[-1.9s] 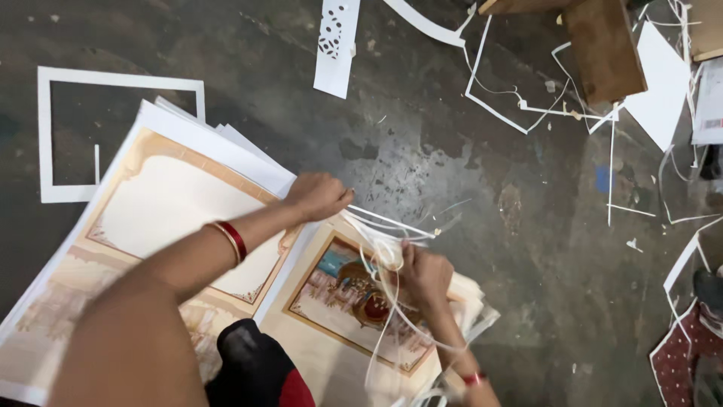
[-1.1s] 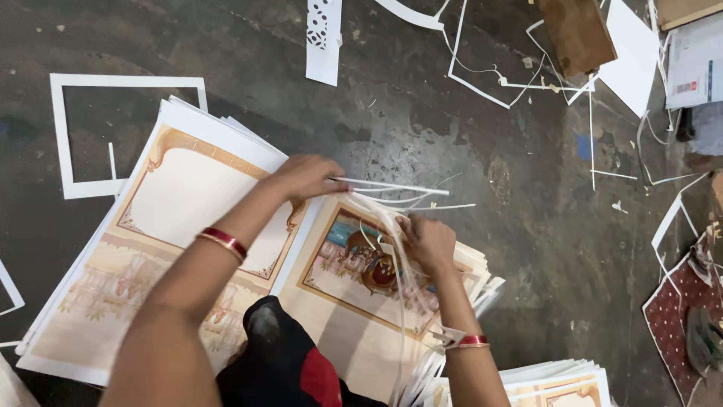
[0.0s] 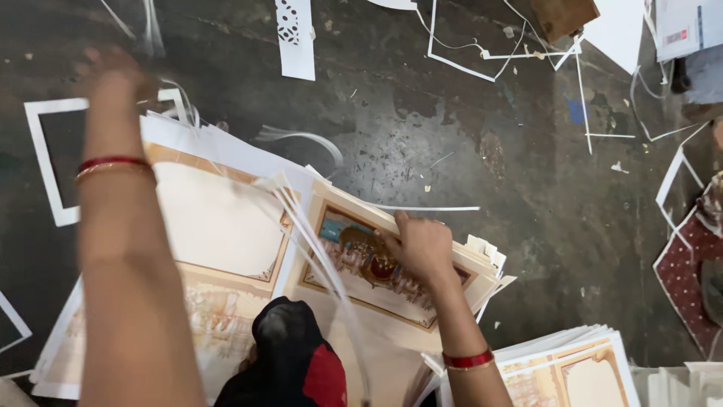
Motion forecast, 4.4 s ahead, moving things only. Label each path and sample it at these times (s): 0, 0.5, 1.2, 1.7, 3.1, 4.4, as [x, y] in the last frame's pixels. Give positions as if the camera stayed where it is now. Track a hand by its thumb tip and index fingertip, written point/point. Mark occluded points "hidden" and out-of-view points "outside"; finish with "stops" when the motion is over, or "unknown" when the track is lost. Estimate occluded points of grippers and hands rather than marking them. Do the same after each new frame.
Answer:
bunch of thin white paper strips: [141, 25] [154, 1] stops
single white paper strip: [429, 208] [421, 177] [112, 98] stops
left hand: [156, 88]/[114, 45] [364, 176]/[369, 174] [316, 183]/[311, 166] [311, 191]/[319, 147] [315, 190]/[321, 177] [332, 190]/[325, 195]
right hand: [378, 233]/[399, 223] [379, 237]/[394, 230] [363, 218]/[370, 207] [351, 204]/[363, 193] [344, 239]/[349, 234] [356, 230]/[376, 202]

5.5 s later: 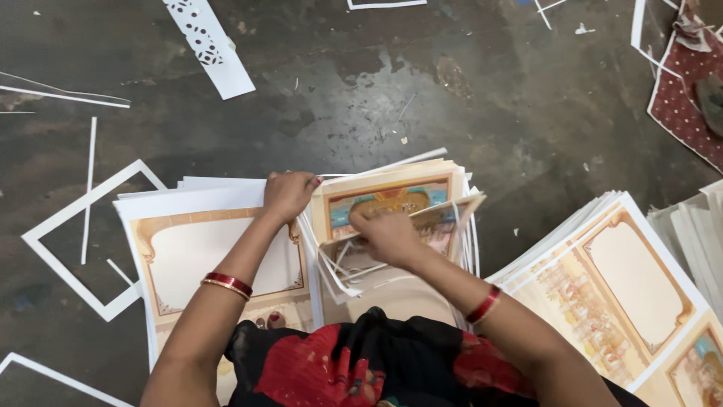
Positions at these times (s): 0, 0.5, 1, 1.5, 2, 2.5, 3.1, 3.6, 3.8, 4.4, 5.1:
thin batch of peach boat cards: [401, 260] [435, 217] outside [589, 282] [592, 358] stops
thin batch of peach boat cards: hidden hidden hidden hidden [387, 258] [399, 245] [410, 269] [650, 122] [694, 223] [618, 255] [618, 255]
left hand: [320, 179]/[315, 188] [320, 187]/[307, 176] [313, 182]/[294, 178] [301, 181]/[282, 164] [327, 177]/[307, 174] [321, 166]/[307, 182] [311, 206]/[305, 177] [295, 206]/[293, 169] [292, 209]/[287, 171] [300, 222]/[299, 175] [300, 217]/[287, 177]
right hand: [367, 232]/[360, 207] [543, 179]/[503, 149] outside [620, 369]/[630, 380] [401, 219]/[393, 201] [348, 213]/[345, 188] [424, 204]/[415, 188] outside outside [444, 275]/[443, 211] [447, 213]/[471, 225]

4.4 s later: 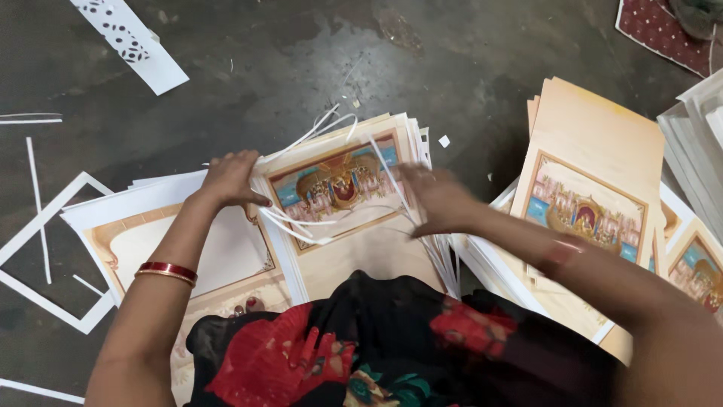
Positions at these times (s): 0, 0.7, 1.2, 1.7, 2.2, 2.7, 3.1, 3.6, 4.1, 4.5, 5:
stack of peach cards with boat picture: [352, 232] [352, 232] [352, 232] [352, 232] [352, 232] [355, 229] [361, 230] [365, 228] [376, 243] [379, 237] [376, 231]
bundle of white paper trimmings with tabs: [435, 226] [434, 195] [426, 181] [436, 153] [442, 155] [418, 152] [445, 147] [454, 142] [456, 162] [418, 168] [420, 167]
left hand: [268, 207]/[258, 160] [267, 202]/[248, 165] [276, 176]/[250, 166] [276, 174]/[252, 162] [308, 165]/[270, 145] [364, 163]/[336, 136] [376, 146]/[352, 130] [367, 137]/[346, 126] [276, 144]/[285, 167] [286, 145]/[294, 167] [309, 127]/[311, 148]
right hand: [418, 232]/[406, 168] [416, 172]/[445, 179] [406, 181]/[417, 175] [411, 159]/[418, 170] [415, 149]/[412, 164] [392, 154]/[397, 154] [419, 151]/[417, 154] [437, 152]/[447, 154] [438, 161]/[445, 169] [394, 178]/[422, 167] [409, 182]/[422, 174]

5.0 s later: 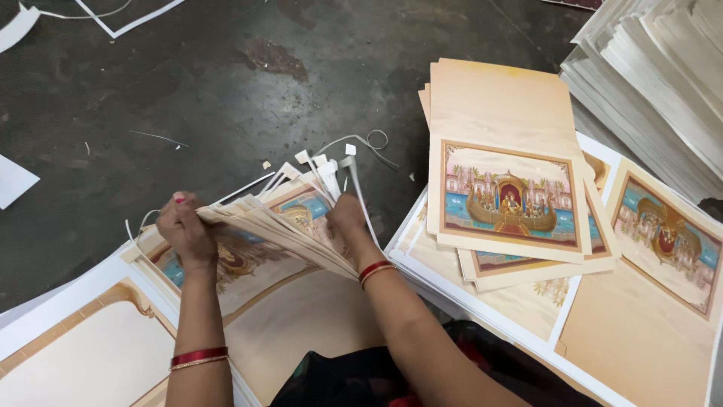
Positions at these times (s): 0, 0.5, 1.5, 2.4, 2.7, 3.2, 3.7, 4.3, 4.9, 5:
bundle of white paper trimmings with tabs: [337, 190] [324, 187] [378, 174] [351, 186] [351, 186] [351, 186] [351, 186] [362, 197] [361, 215] [361, 218]
left hand: [180, 194]/[198, 213] [195, 184]/[215, 189] [243, 267]/[264, 264] [249, 174]/[255, 191] [243, 165]/[253, 162] [255, 185]/[254, 165] [305, 154]/[304, 144] [266, 202]/[268, 191] [272, 193]/[276, 175] [278, 172]/[270, 152]
right hand: [335, 206]/[347, 193] [313, 199]/[306, 203] [357, 177]/[353, 185] [299, 250]/[290, 193] [304, 216]/[310, 193] [296, 209]/[300, 190] [293, 200]/[294, 190] [343, 160]/[329, 177] unknown

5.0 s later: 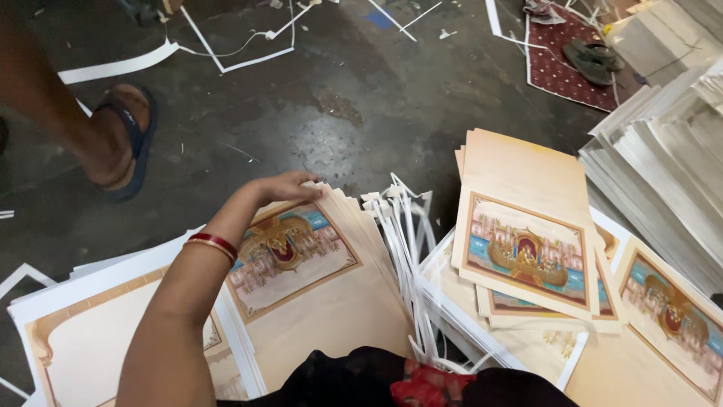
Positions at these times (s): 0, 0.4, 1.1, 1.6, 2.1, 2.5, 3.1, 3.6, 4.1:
stack of peach cards with boat picture: [305, 292] [306, 292] [304, 296] [305, 293] [306, 295] [302, 303] [322, 294] [273, 308] [330, 293]
left hand: [326, 196]/[321, 179] [322, 185]/[326, 189] [250, 159]/[252, 144] [299, 194]/[297, 184] [303, 198]/[302, 175] [249, 171]/[262, 188] [199, 224]/[195, 236] [187, 218]/[185, 235] [175, 217]/[180, 236]
right hand: [509, 393]/[517, 394] [331, 224]/[344, 197] [332, 219]/[341, 210] [334, 218]/[343, 211] [332, 224]/[332, 218] [330, 239]/[332, 227] [366, 269]/[368, 262] [325, 357]/[304, 336] [387, 261]/[387, 246]

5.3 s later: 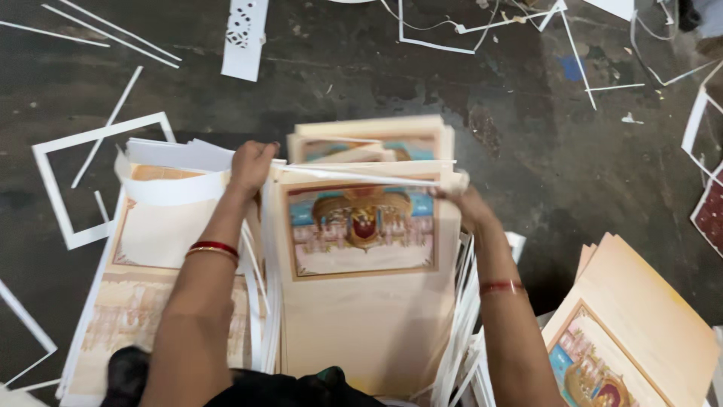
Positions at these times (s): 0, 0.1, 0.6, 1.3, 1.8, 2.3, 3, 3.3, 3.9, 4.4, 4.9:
stack of peach cards with boat picture: [367, 275] [365, 277] [363, 282] [361, 285] [358, 283] [373, 288] [373, 296] [379, 304] [380, 297] [390, 297] [389, 292]
left hand: [277, 141]/[271, 159] [275, 142]/[271, 158] [284, 151]/[277, 165] [291, 162]/[293, 168] [288, 164]/[299, 173] [291, 153]/[282, 168] [303, 159]/[297, 172] [302, 156]/[297, 169] [324, 171]/[316, 174] [344, 256]/[314, 246] [344, 242]/[305, 234]
right hand: [433, 197]/[434, 188] [441, 177]/[434, 167] [430, 210]/[434, 214] [379, 157]/[401, 159] [313, 161]/[321, 170] [336, 186]/[358, 192] [375, 197]/[401, 203] [383, 218]/[407, 220] [401, 190]/[418, 200] [418, 187]/[432, 193] [452, 202]/[467, 190]

